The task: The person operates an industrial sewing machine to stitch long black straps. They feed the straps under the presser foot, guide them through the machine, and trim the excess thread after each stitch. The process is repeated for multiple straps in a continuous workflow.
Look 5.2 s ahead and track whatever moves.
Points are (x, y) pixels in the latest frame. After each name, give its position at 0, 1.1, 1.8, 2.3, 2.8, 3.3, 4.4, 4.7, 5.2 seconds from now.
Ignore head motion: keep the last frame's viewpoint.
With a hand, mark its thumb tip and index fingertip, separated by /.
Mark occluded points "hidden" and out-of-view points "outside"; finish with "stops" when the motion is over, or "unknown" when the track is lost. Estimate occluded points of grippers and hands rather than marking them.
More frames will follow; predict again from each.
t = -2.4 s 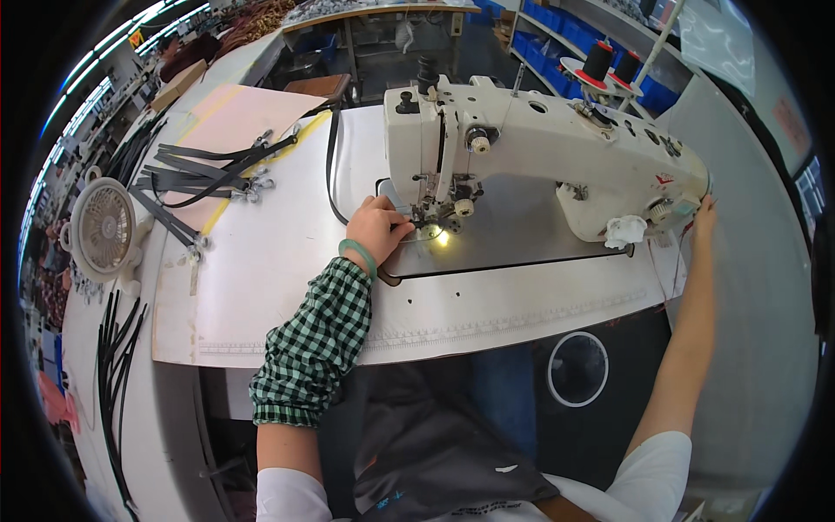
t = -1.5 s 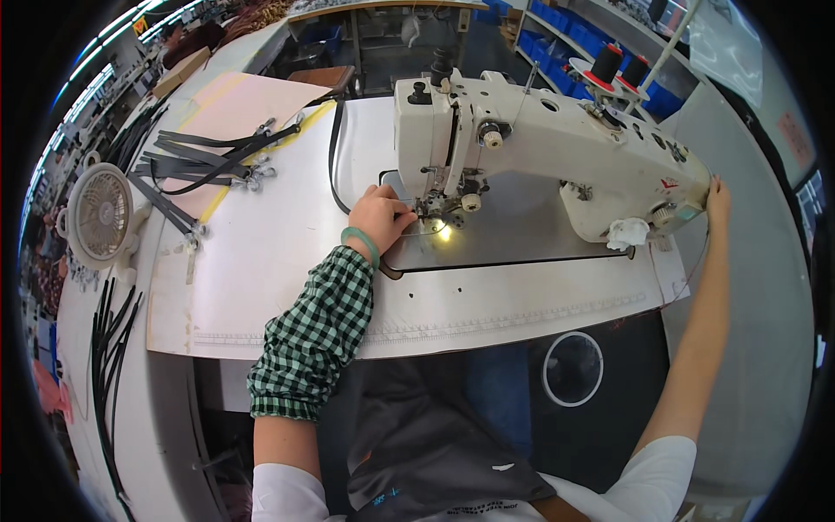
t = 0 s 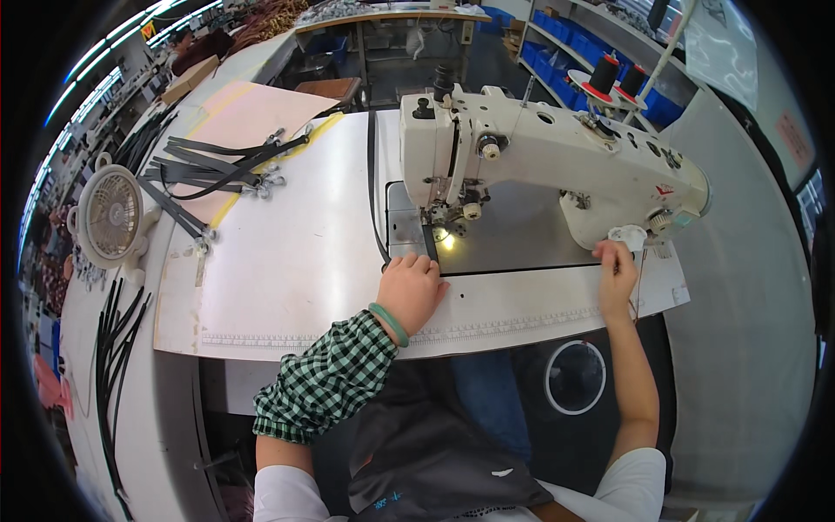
black strap with metal clasp: (381, 245) (455, 367) (454, 315) (441, 289) (440, 285) (433, 257) (432, 245) (434, 250) (436, 256)
left hand: (443, 285)/(434, 274) (456, 412)/(453, 400) (355, 339)/(362, 322) (340, 407)/(325, 398) (301, 392)/(316, 380) (385, 430)/(412, 394) (431, 277)/(432, 248) stops
right hand: (604, 247)/(600, 247) (446, 319)/(443, 313) (454, 320)/(451, 317) (452, 320)/(447, 313) (455, 317)/(446, 314) (448, 325)/(446, 319) stops

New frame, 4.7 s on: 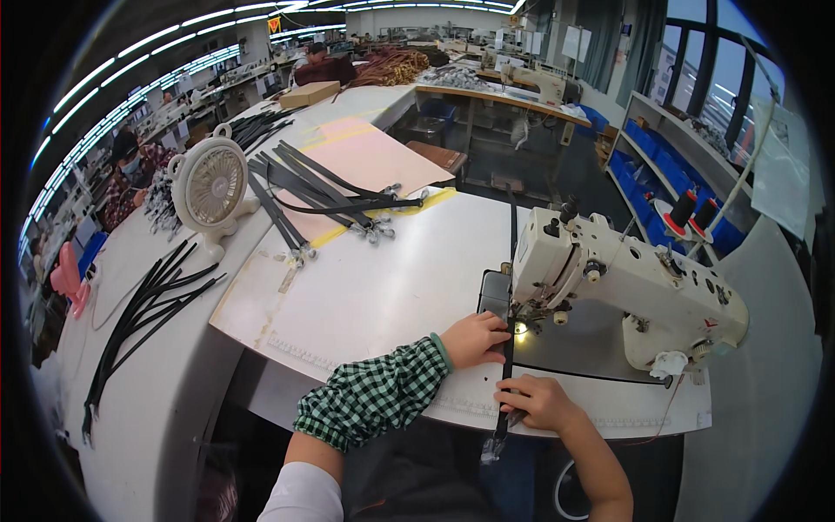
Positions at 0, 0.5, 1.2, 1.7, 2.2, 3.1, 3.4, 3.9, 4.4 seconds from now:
black strap with metal clasp: (509, 339) (509, 345) (506, 335) (507, 325) stops
thread snips on red string: (517, 416) (516, 416) (521, 390) (531, 371) hidden hidden hidden hidden hidden
left hand: (499, 360)/(507, 336) (498, 360)/(508, 336) (495, 345)/(502, 334) (498, 346)/(505, 330) (501, 340)/(504, 334) (502, 333)/(502, 331) stops
right hand: (505, 407)/(502, 398) (505, 406)/(503, 396) (522, 384)/(512, 374) (536, 365)/(528, 354) (765, 316)/(767, 317) (752, 324)/(747, 330) (750, 337)/(743, 336) (750, 334)/(744, 335) (754, 320)/(751, 327)

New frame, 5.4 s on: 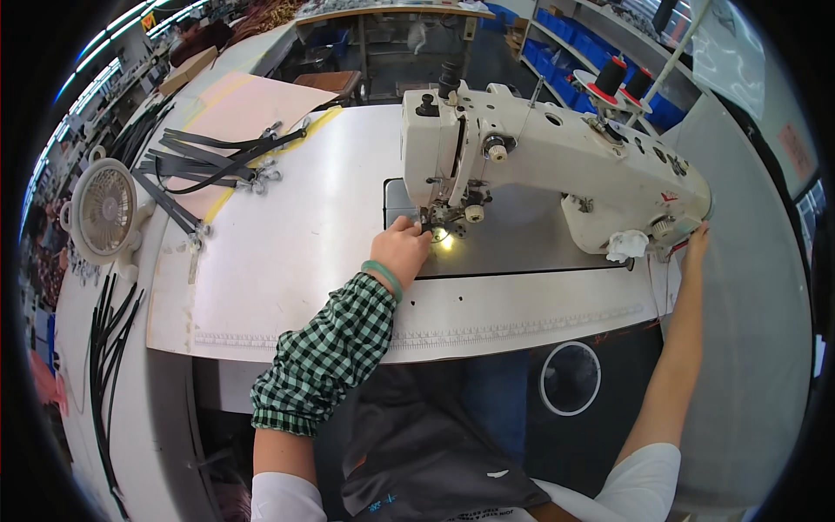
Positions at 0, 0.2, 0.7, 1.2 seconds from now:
right hand: (708, 219)/(698, 219) (716, 204)/(707, 207) (712, 221)/(705, 220) (713, 214)/(707, 213)

